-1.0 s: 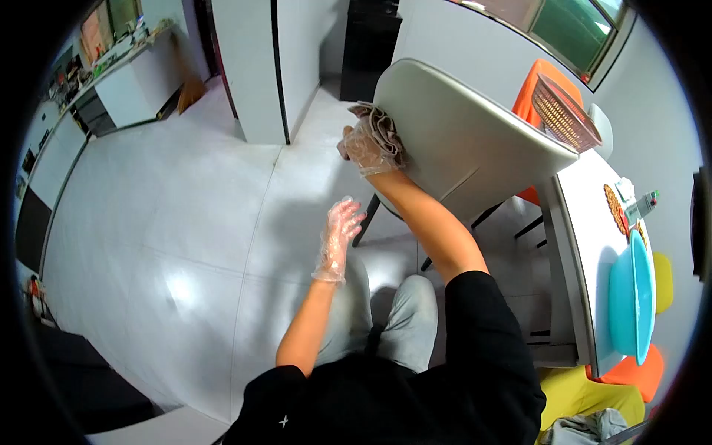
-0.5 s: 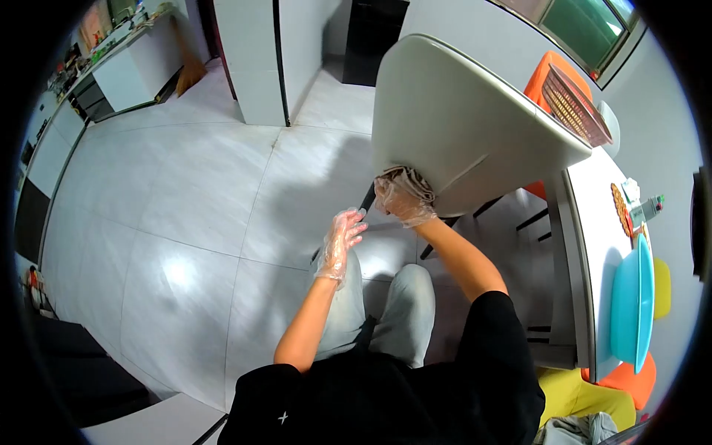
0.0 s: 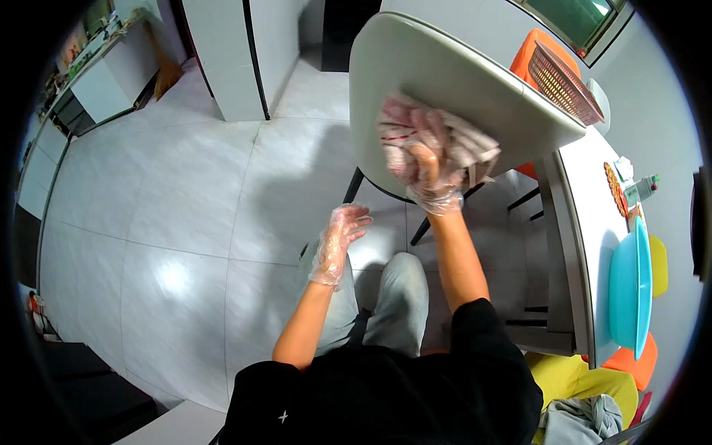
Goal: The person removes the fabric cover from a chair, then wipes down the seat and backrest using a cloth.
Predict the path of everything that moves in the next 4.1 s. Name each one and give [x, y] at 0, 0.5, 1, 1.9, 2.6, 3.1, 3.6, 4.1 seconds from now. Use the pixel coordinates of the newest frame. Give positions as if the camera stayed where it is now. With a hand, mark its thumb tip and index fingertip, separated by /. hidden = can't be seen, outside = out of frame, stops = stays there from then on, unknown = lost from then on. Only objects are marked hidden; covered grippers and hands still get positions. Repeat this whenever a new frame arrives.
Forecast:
pink and white cloth: [437, 133] [415, 185] [566, 180] [490, 199] [528, 167] [432, 214] [543, 164] [447, 204]
left hand: [340, 212]/[359, 207] [346, 224]/[360, 223] [395, 220]/[398, 221] [396, 213]/[402, 214] [399, 223]/[405, 224] [393, 220]/[395, 221] [383, 217]/[385, 216] [381, 225]/[382, 224]
right hand: [397, 152]/[407, 146] [389, 193]/[390, 176] [532, 187]/[576, 196] [490, 193]/[500, 199] [516, 160]/[541, 161] [451, 205]/[448, 203] [529, 158]/[542, 155] [460, 189]/[460, 191]

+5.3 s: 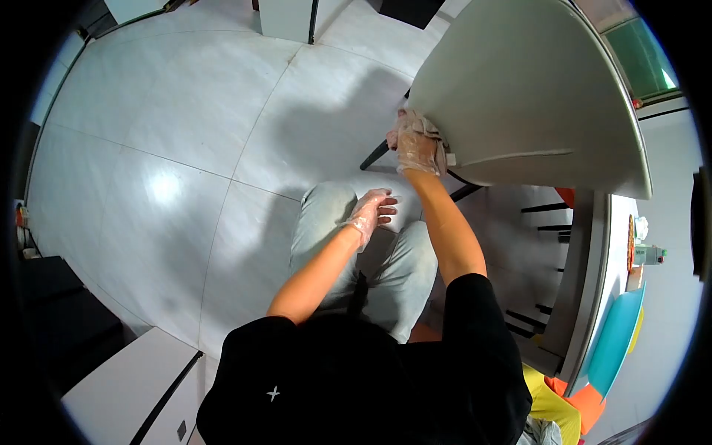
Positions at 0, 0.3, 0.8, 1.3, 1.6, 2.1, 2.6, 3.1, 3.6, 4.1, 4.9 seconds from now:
pink and white cloth: [414, 126] [406, 150] [413, 166] [507, 194] [565, 246] [655, 199] [657, 126] hidden hidden outside [548, 130]
beige chair: [517, 111] [517, 111] [517, 111] [517, 111] [517, 111] [547, 97] [512, 65] outside [449, 2] [457, 32] [457, 32]
left hand: [383, 194]/[389, 193] [383, 192]/[389, 192] [382, 193]/[387, 191] [460, 146]/[458, 137] [519, 134]/[489, 117] [613, 98]/[555, 103] outside/[480, 26] outside outside unknown
right hand: [401, 130]/[404, 118] [406, 155]/[410, 144] [415, 167]/[417, 153] [517, 195]/[522, 187] [570, 245]/[573, 234] [660, 191]/[652, 169] [662, 118]/[648, 116] unknown

